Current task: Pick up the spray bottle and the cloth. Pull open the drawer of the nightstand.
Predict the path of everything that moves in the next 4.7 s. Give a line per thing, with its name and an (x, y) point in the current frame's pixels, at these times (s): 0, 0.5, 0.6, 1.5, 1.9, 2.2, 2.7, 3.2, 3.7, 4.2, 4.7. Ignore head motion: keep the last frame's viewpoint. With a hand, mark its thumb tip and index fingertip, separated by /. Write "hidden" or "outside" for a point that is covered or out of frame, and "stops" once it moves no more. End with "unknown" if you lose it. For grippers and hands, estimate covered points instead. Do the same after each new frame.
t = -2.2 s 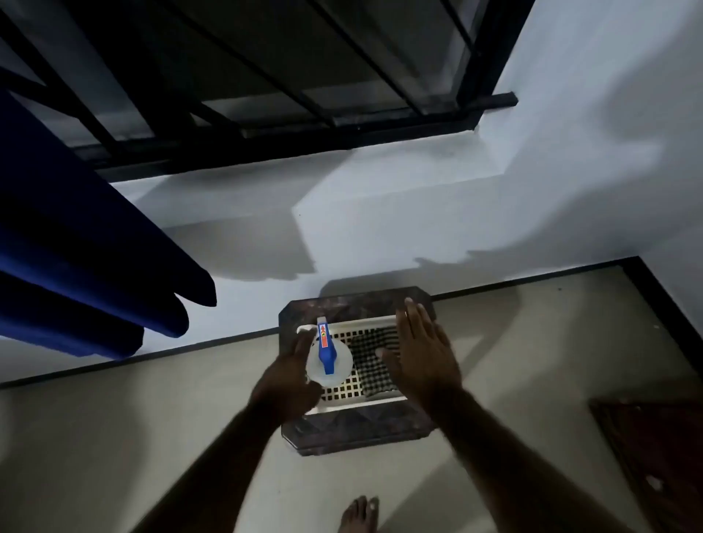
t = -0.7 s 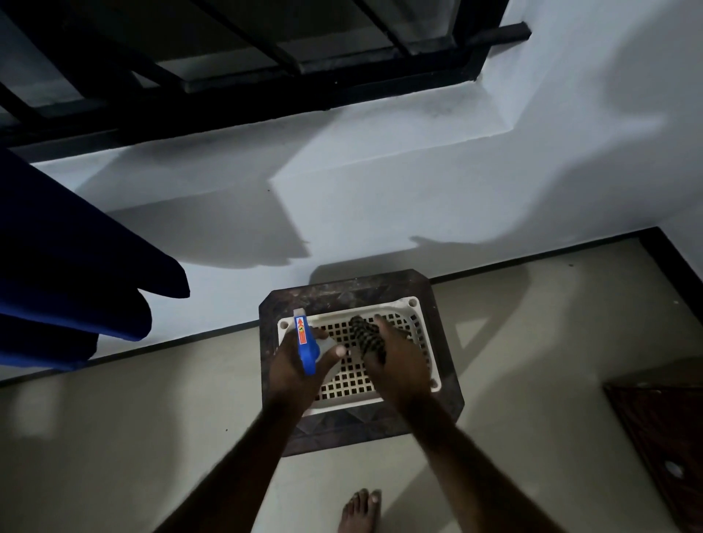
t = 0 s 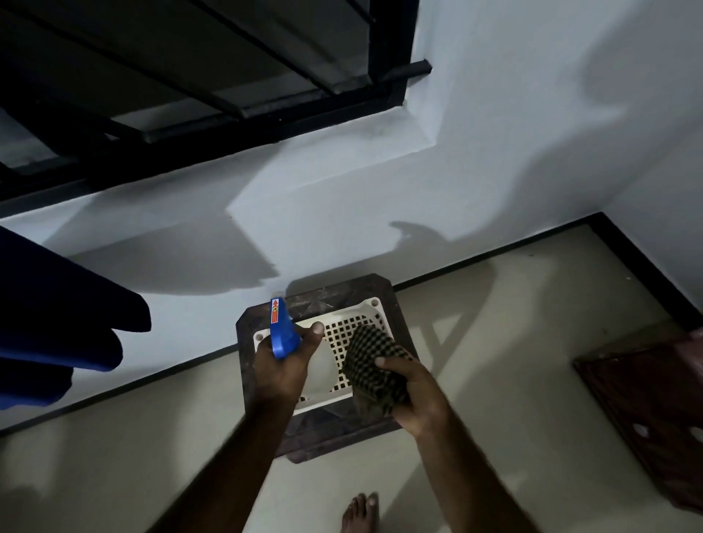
spray bottle with blue trigger head: (286, 339) (399, 351) (444, 361) outside outside outside outside (690, 376) (679, 375) (699, 394) outside
black checkered cloth: (376, 367) (493, 399) (547, 413) outside outside outside outside outside outside outside outside
left hand: (319, 323)/(298, 317) (447, 359)/(425, 359) (488, 374)/(469, 370) outside outside outside outside outside/(694, 386) outside/(680, 384) outside/(694, 401) outside
right hand: (372, 364)/(370, 348) (516, 394)/(480, 370) (550, 412)/(518, 379) outside outside outside outside outside outside outside outside

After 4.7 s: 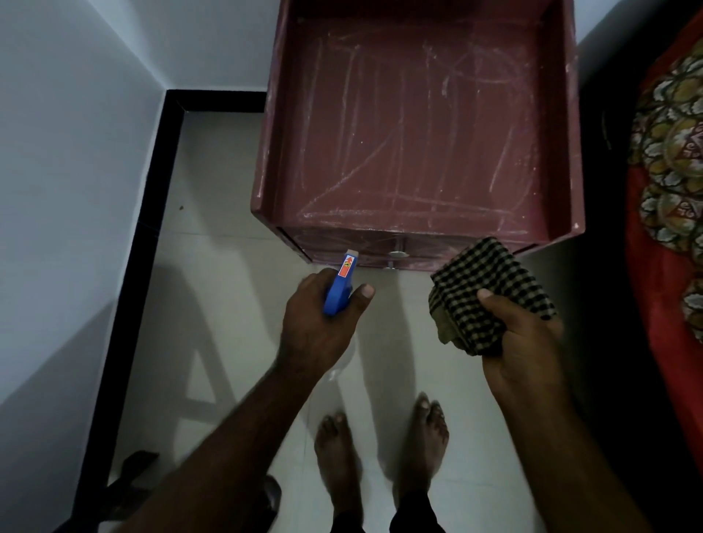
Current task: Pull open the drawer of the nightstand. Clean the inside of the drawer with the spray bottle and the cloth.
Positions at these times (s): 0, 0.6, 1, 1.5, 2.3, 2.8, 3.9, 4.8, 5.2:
spray bottle with blue trigger head: (338, 293) (380, 289) (404, 287) (387, 298) (268, 291) (263, 279) (242, 276) (246, 265) (253, 266)
black checkered cloth: (487, 296) (520, 312) (535, 321) (522, 322) (355, 221) (343, 233) (285, 230) (319, 227) (330, 229)
left hand: (371, 286)/(347, 301) (414, 286)/(391, 289) (438, 287)/(406, 300) (422, 295)/(398, 300) (298, 277)/(283, 286) (291, 265)/(279, 274) (270, 262)/(261, 269) (278, 254)/(268, 253) (285, 255)/(279, 254)
right hand: (478, 298)/(496, 276) (511, 313)/(534, 296) (525, 321)/(554, 306) (511, 326)/(530, 306) (369, 248)/(368, 197) (343, 262)/(334, 214) (293, 254)/(287, 211) (344, 261)/(333, 203) (358, 264)/(343, 205)

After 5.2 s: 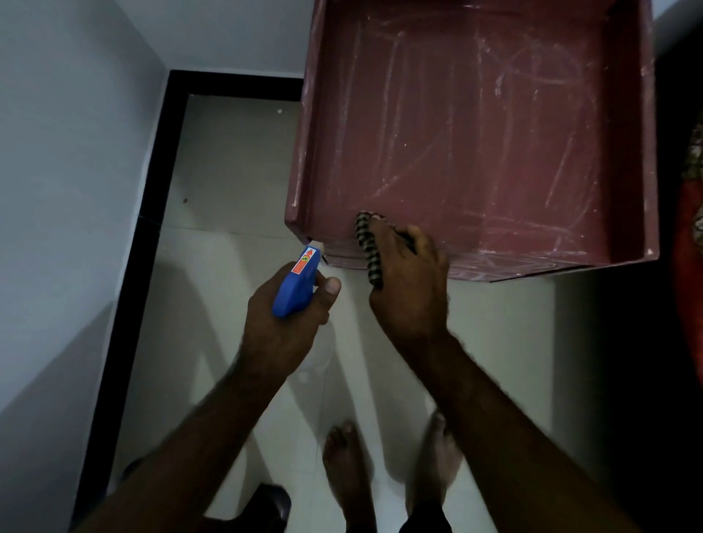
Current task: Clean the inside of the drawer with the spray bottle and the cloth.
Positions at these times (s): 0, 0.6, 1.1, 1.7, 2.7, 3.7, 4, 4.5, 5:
spray bottle with blue trigger head: (294, 290) (330, 296) (364, 292) (396, 292) (437, 287) (484, 283) (490, 277) (500, 276) (482, 263)
black checkered cloth: (370, 244) (428, 246) (442, 245) (444, 246) (517, 242) (533, 256) (581, 258) (594, 256) (579, 246)
left hand: (332, 279)/(322, 275) (373, 290)/(359, 288) (405, 284)/(394, 254) (437, 286)/(420, 266) (481, 285)/(455, 261) (525, 278)/(506, 255) (538, 274)/(508, 256) (545, 275)/(526, 262) (532, 263)/(497, 256)
right hand: (400, 283)/(388, 217) (432, 289)/(435, 224) (451, 287)/(455, 220) (455, 290)/(454, 222) (498, 278)/(534, 223) (527, 297)/(553, 233) (568, 290)/(604, 238) (579, 280)/(621, 237) (551, 274)/(605, 227)

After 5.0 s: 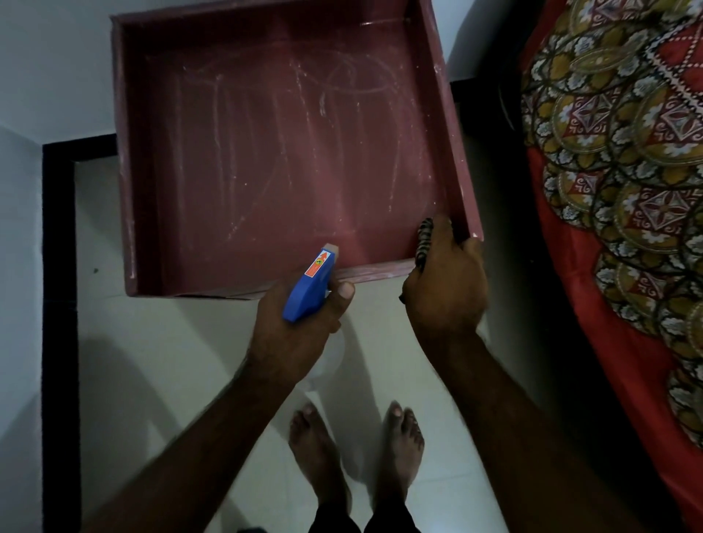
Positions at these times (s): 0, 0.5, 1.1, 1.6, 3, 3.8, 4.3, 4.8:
spray bottle with blue trigger head: (308, 293) (296, 282) (281, 278) (272, 274) (270, 250) (280, 223) (277, 218) (272, 216)
black checkered cloth: (425, 242) (415, 224) (419, 213) (409, 212) (407, 192) (408, 211) (405, 196) (378, 218)
left hand: (345, 285)/(330, 279) (334, 273)/(324, 274) (318, 269)/(310, 261) (308, 264)/(303, 269) (308, 240)/(300, 253) (324, 209)/(313, 209) (320, 200)/(309, 216) (313, 193)/(302, 215)
right hand: (411, 273)/(439, 220) (401, 253)/(437, 198) (414, 235)/(436, 197) (398, 249)/(423, 194) (398, 229)/(428, 176) (401, 250)/(429, 184) (394, 234)/(425, 175) (392, 270)/(386, 201)

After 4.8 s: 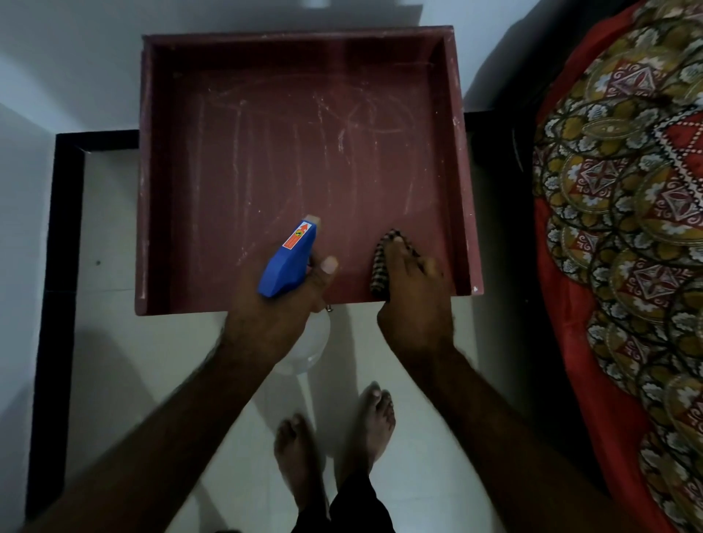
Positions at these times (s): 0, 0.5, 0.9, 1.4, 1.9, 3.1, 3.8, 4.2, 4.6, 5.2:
spray bottle with blue trigger head: (287, 267) (283, 263) (278, 261) (276, 255) (288, 232) (281, 190) (283, 177) (279, 171) (277, 171) (280, 177)
black checkered cloth: (384, 259) (387, 257) (384, 228) (388, 223) (396, 222) (410, 207) (406, 185) (403, 163) (408, 193) (399, 180)
left hand: (328, 254)/(314, 264) (325, 250)/(313, 259) (322, 249)/(309, 246) (322, 246)/(311, 243) (328, 225)/(317, 233) (323, 178)/(315, 192) (329, 167)/(319, 181) (323, 160)/(316, 167) (321, 162)/(314, 172) (325, 166)/(314, 183)
right hand: (393, 309)/(393, 244) (398, 299)/(396, 238) (387, 259)/(397, 206) (394, 265)/(403, 213) (394, 263)/(411, 205) (397, 244)/(434, 188) (395, 233)/(434, 173) (389, 196)/(436, 141) (396, 228)/(440, 168) (394, 212)/(423, 154)

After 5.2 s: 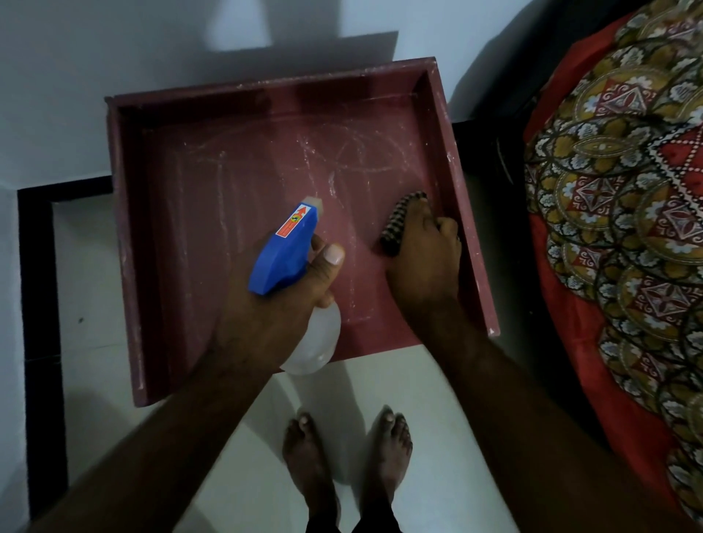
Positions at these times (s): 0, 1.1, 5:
spray bottle with blue trigger head: (282, 259) (258, 232) hidden
black checkered cloth: (398, 221) (397, 185) hidden
left hand: (332, 248)/(318, 254) (315, 218)/(300, 209) unknown
right hand: (396, 254)/(419, 193) (392, 221)/(427, 162) unknown

